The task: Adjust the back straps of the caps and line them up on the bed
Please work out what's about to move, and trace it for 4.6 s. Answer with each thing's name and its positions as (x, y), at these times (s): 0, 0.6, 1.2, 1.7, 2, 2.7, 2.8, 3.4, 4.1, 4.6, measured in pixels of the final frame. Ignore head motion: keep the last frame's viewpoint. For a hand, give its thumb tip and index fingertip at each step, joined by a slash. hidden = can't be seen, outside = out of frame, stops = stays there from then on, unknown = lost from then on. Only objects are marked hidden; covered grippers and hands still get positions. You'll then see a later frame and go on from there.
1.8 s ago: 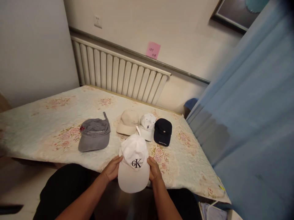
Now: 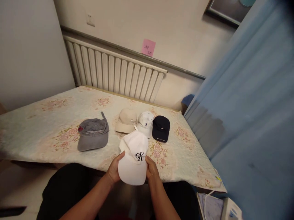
white CK logo cap: (133, 157) (131, 163) (134, 163) (134, 166) (136, 170) (127, 168) (126, 166) (132, 163) (127, 147) (132, 144)
left hand: (127, 152)/(136, 155) (123, 155)/(133, 158) (123, 153)/(136, 157) (124, 153)/(135, 155) (126, 154)/(137, 156) (118, 149)/(124, 147) (117, 148)/(121, 145) (125, 150)/(126, 142) (128, 145)/(127, 138) (130, 143)/(129, 135)
right hand: (144, 157)/(143, 156) (146, 161)/(141, 159) (150, 161)/(147, 156) (153, 158)/(146, 154) (156, 156)/(151, 151) (146, 166)/(141, 165) (143, 173)/(140, 169) unknown

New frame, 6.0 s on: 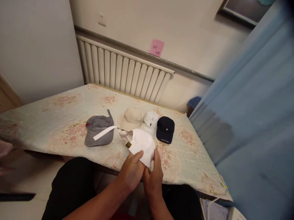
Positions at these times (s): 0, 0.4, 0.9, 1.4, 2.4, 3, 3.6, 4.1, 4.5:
white CK logo cap: (141, 145) (140, 144) (140, 146) (143, 155) (141, 160) (140, 161) (148, 158) (152, 160) (156, 167)
left hand: (145, 150)/(145, 139) (143, 147)/(144, 138) (144, 149)/(148, 142) (135, 169)/(136, 172) (129, 162)/(131, 159) (128, 162)/(130, 158) (133, 166)/(135, 167) (134, 166)/(135, 167) (137, 169)/(137, 173)
right hand: (149, 166)/(156, 150) (148, 159)/(155, 147) (151, 156)/(155, 145) (161, 155)/(160, 145) (161, 153)/(160, 146) (160, 156)/(161, 148) (138, 165)/(133, 162) (144, 155)/(139, 153) (147, 151)/(144, 150)

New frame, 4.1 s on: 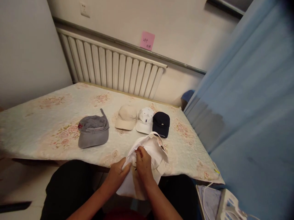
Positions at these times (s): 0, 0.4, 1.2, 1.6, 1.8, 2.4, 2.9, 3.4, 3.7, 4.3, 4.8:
white CK logo cap: (148, 156) (152, 162) (144, 158) (141, 157) (140, 157) (141, 156) (137, 159) (139, 158) (140, 157) (144, 158) (137, 146)
left hand: (130, 163)/(132, 164) (134, 166)/(134, 169) (128, 160)/(127, 164) (126, 160)/(125, 164) (126, 160)/(124, 166) (126, 157)/(124, 162) (124, 154)/(124, 158) (126, 157)/(121, 164) (126, 158)/(121, 163) (130, 164)/(128, 168) (137, 168)/(135, 170)
right hand: (139, 152)/(135, 150) (143, 147)/(139, 146) (133, 164)/(129, 161) (133, 167)/(131, 164) (136, 168)/(135, 164) (132, 164)/(130, 159) (126, 173)/(125, 160) (130, 162)/(123, 161) (130, 161)/(123, 156) (131, 150)/(127, 151) (138, 147)/(134, 145)

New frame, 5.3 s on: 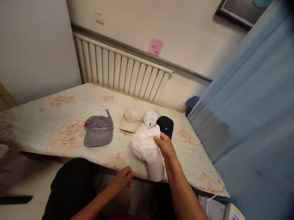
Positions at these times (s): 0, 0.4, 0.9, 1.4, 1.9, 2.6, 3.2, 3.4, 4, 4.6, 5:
white CK logo cap: (147, 149) (139, 140) (136, 155) (138, 157) (139, 157) (138, 157) (139, 160) (142, 164) (145, 152) (140, 155) (139, 155)
left hand: (134, 173)/(131, 176) (130, 162)/(128, 167) (123, 163)/(123, 165) (131, 160)/(131, 162) (131, 162)/(129, 166) (118, 149)/(118, 151) (121, 145)/(130, 147) (128, 146)/(132, 149) (132, 130)/(132, 132) (131, 154)/(130, 158) (134, 156)/(133, 159)
right hand: (154, 138)/(152, 133) (148, 148)/(146, 150) (142, 167)/(140, 170) (142, 170)/(142, 175) (140, 168)/(139, 171) (140, 164)/(137, 166) (143, 167)/(139, 168) (151, 164)/(149, 164) (164, 139)/(163, 139) (153, 159)/(153, 160) (151, 161)/(147, 163)

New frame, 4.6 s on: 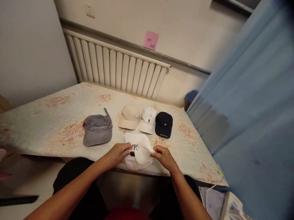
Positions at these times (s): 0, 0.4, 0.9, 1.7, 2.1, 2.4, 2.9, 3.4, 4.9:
left hand: (130, 151)/(129, 155) (133, 153)/(132, 156) (134, 157)/(132, 158) (132, 159)/(130, 160) (132, 159)/(130, 160) (132, 158)/(130, 160) (131, 159)/(131, 160) (132, 159)/(131, 160) (133, 160)/(132, 161)
right hand: (152, 155)/(153, 156) (150, 157)/(146, 159) (144, 156)/(142, 162) (141, 160)/(141, 164) (140, 160)/(140, 164) (140, 161)/(139, 165) (140, 161)/(140, 165) (139, 161)/(139, 165) (138, 162)/(137, 166)

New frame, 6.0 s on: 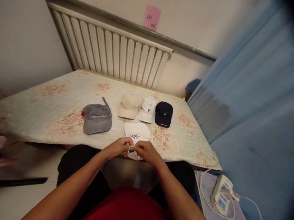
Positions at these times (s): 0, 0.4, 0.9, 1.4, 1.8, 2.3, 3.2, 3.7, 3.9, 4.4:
left hand: (134, 148)/(132, 148) (133, 147)/(131, 148) (134, 147)/(131, 148) (133, 148)/(134, 148) (128, 147)/(131, 147) (128, 145)/(132, 145) (128, 145)/(132, 144) (130, 152)/(128, 151) (129, 150)/(129, 152) (128, 146)/(126, 148)
right hand: (136, 149)/(135, 153) (140, 149)/(140, 151) (140, 148)/(139, 150) (135, 151)/(136, 151) (137, 151)/(136, 152) (137, 150)/(137, 152) (135, 152)/(135, 152) (135, 151)/(136, 151) (136, 152)/(137, 151) (149, 150)/(147, 148)

